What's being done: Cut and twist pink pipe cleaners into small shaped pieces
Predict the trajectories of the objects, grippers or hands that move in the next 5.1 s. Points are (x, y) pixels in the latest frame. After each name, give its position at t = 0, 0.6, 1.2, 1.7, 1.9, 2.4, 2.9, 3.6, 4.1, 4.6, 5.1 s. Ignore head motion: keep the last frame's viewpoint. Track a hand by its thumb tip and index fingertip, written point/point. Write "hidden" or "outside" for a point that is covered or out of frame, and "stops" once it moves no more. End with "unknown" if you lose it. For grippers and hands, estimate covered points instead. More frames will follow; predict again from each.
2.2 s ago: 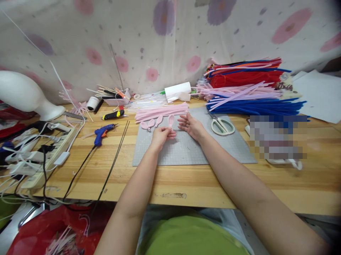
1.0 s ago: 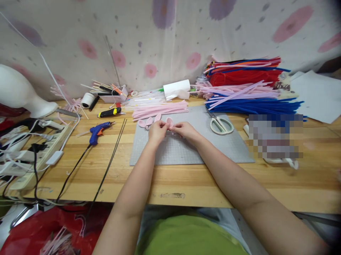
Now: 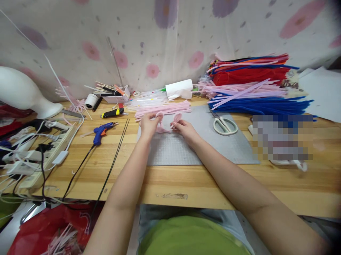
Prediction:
pink pipe cleaner petal: (177, 119) (172, 122) (172, 123) (167, 128) (167, 128) (168, 130) (169, 128) (174, 123) (180, 117) (175, 117) (171, 121)
pink pipe cleaner petal: (159, 117) (165, 126) (165, 126) (164, 130) (164, 131) (165, 131) (165, 129) (168, 127) (174, 118) (169, 118) (165, 120)
pink pipe cleaner petal: (160, 130) (160, 130) (160, 130) (160, 130) (160, 130) (160, 130) (160, 130) (160, 130) (167, 129) (163, 122) (161, 124)
left hand: (161, 116)/(161, 118) (163, 118)/(166, 120) (168, 123)/(168, 123) (169, 124)/(168, 126) (169, 124)/(168, 125) (168, 125)/(170, 124) (164, 119)/(165, 120) (152, 118)/(153, 118) (165, 130)/(163, 130) (165, 124)/(164, 123) (160, 124)/(159, 125)
right hand: (172, 123)/(172, 125) (168, 129)/(169, 132) (169, 130)/(170, 132) (167, 135)/(169, 137) (167, 134)/(170, 136) (169, 135)/(171, 137) (169, 135)/(171, 137) (172, 128)/(173, 133) (175, 125)/(176, 126) (171, 124)/(170, 126) (166, 128)/(168, 133)

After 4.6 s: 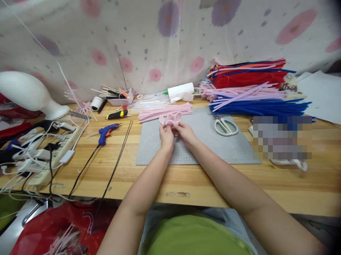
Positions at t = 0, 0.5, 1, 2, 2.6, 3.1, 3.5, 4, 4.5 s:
pink pipe cleaner petal: (178, 118) (174, 122) (174, 122) (177, 122) (180, 121) (178, 123) (179, 124) (187, 132) (184, 130)
pink pipe cleaner petal: (166, 123) (165, 124) (165, 124) (169, 122) (174, 125) (174, 126) (174, 127) (179, 130) (178, 128)
left hand: (168, 125)/(167, 124) (163, 125)/(162, 126) (165, 126)/(163, 126) (174, 125)/(176, 126) (172, 124)/(174, 124) (177, 128)/(178, 128) (178, 129)/(180, 131) (183, 133)/(182, 135) (180, 131)/(179, 133)
right hand: (174, 125)/(173, 127) (168, 128)/(171, 134) (169, 129)/(172, 134) (177, 121)/(179, 124) (178, 120)/(180, 124) (177, 121)/(176, 122) (177, 124)/(177, 125) (175, 126)/(173, 127) (175, 125)/(173, 123)

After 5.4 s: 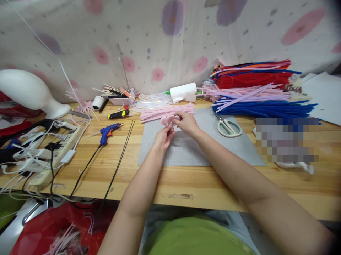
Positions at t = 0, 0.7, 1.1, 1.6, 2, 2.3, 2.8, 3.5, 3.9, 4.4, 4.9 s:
pink pipe cleaner petal: (170, 120) (155, 116) (161, 118) (164, 119) (164, 119) (164, 119) (167, 119) (169, 120) (171, 120) (173, 120) (173, 117)
pink pipe cleaner petal: (166, 121) (150, 118) (156, 118) (159, 120) (158, 121) (158, 121) (161, 120) (164, 121) (166, 121) (169, 119) (169, 120)
pink pipe cleaner petal: (164, 123) (146, 120) (151, 121) (155, 125) (155, 125) (155, 125) (158, 125) (159, 127) (162, 124) stops
pink pipe cleaner petal: hidden (162, 119) (170, 119) (171, 120) (171, 120) (171, 121) (174, 120) (175, 120) (175, 122) (179, 120) (181, 118)
left hand: (170, 125)/(171, 125) (154, 123)/(154, 122) (161, 122)/(162, 122) (164, 124)/(165, 123) (164, 125)/(165, 124) (164, 125)/(166, 124) (167, 125)/(171, 123) (169, 124)/(173, 123) (170, 124)/(169, 123) (176, 124)/(176, 128) (173, 124)/(176, 128)
right hand: (172, 119)/(171, 117) (162, 122)/(165, 122) (168, 121)/(173, 119) (169, 121)/(171, 121) (167, 123)/(170, 121) (168, 124)/(171, 123) (170, 123)/(173, 123) (172, 123)/(175, 122) (169, 124)/(171, 121) (174, 121)/(174, 121) (175, 120)/(176, 120)

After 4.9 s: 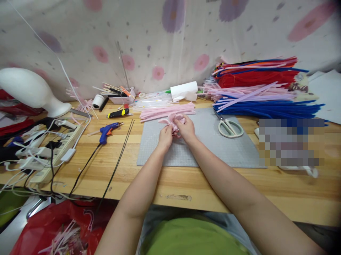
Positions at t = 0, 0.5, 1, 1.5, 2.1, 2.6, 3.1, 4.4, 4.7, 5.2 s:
pink pipe cleaner petal: (173, 117) (172, 120) (172, 122) (172, 119) (172, 120) (174, 118) (164, 117) (168, 118) stops
pink pipe cleaner petal: (169, 120) (168, 121) (168, 122) (168, 121) (169, 119) (170, 118) (160, 118) (164, 119) (166, 120) (168, 121)
pink pipe cleaner petal: (180, 118) (178, 122) (179, 122) (179, 122) (177, 121) (178, 118) (172, 120) stops
left hand: (172, 124)/(176, 128) (173, 126)/(176, 126) (173, 126)/(176, 128) (171, 126)/(174, 128) (171, 126)/(174, 125) (174, 125)/(175, 124) (165, 124)/(166, 123) (169, 124)/(170, 123) (172, 125)/(172, 124) (174, 125)/(175, 125)

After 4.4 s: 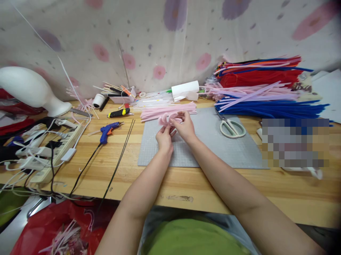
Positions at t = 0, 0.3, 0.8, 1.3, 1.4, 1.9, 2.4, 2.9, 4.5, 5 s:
pink pipe cleaner petal: (169, 118) (171, 118) (172, 119) (174, 119) (174, 119) (173, 120) (160, 123) (161, 124) (155, 128) (155, 128)
pink pipe cleaner petal: (165, 119) (167, 120) (169, 121) (171, 119) (171, 119) (168, 118) (156, 120) (157, 121) (151, 125) (151, 125)
pink pipe cleaner petal: (161, 122) (165, 122) (167, 122) (171, 122) (170, 121) (165, 120) (162, 127) (162, 129) (155, 133) (155, 133)
pink pipe cleaner petal: (176, 119) (175, 118) (175, 118) (177, 118) (176, 118) (176, 123) (158, 122) (159, 123) (152, 120) (152, 120)
left hand: (170, 124)/(171, 123) (173, 125)/(173, 124) (176, 125)/(176, 124) (177, 125)/(177, 125) (175, 125)/(176, 124) (169, 123)/(168, 123) (156, 123)/(156, 123) (156, 125)/(156, 126) (172, 124)/(171, 124) (173, 124)/(178, 127)
right hand: (171, 120)/(177, 116) (174, 121)/(175, 119) (173, 122)/(172, 117) (174, 119)/(177, 118) (174, 119)/(177, 118) (177, 112)/(180, 110) (191, 119)/(192, 119) (187, 121)/(186, 119) (188, 114)/(187, 115) (195, 117)/(195, 119)

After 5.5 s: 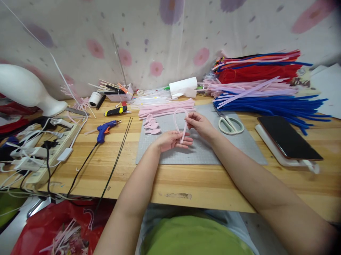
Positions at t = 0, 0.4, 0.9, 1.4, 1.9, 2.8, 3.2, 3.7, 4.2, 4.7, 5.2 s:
long pink pipe cleaner: (180, 110) (180, 110) (195, 114) (192, 112) (190, 111) (187, 109) (194, 111) (193, 111) (190, 111) (188, 123) (188, 125)
left hand: (184, 133)/(190, 135) (185, 136)/(189, 137) (189, 137)/(191, 142) (186, 140)/(191, 141) (185, 141)/(189, 142) (180, 133)/(182, 137) (181, 134)/(181, 128) (181, 131)/(180, 131) (183, 131)/(183, 133) (180, 134)/(179, 137) (180, 136)/(178, 138)
right hand: (185, 118)/(188, 120) (184, 121)/(187, 121) (185, 132)/(182, 133) (182, 126)/(185, 130) (184, 123)/(184, 127) (175, 129)/(178, 131) (184, 122)/(187, 125) (183, 125)/(184, 126) (180, 127)/(182, 128) (191, 115)/(196, 118) (195, 113)/(199, 115)

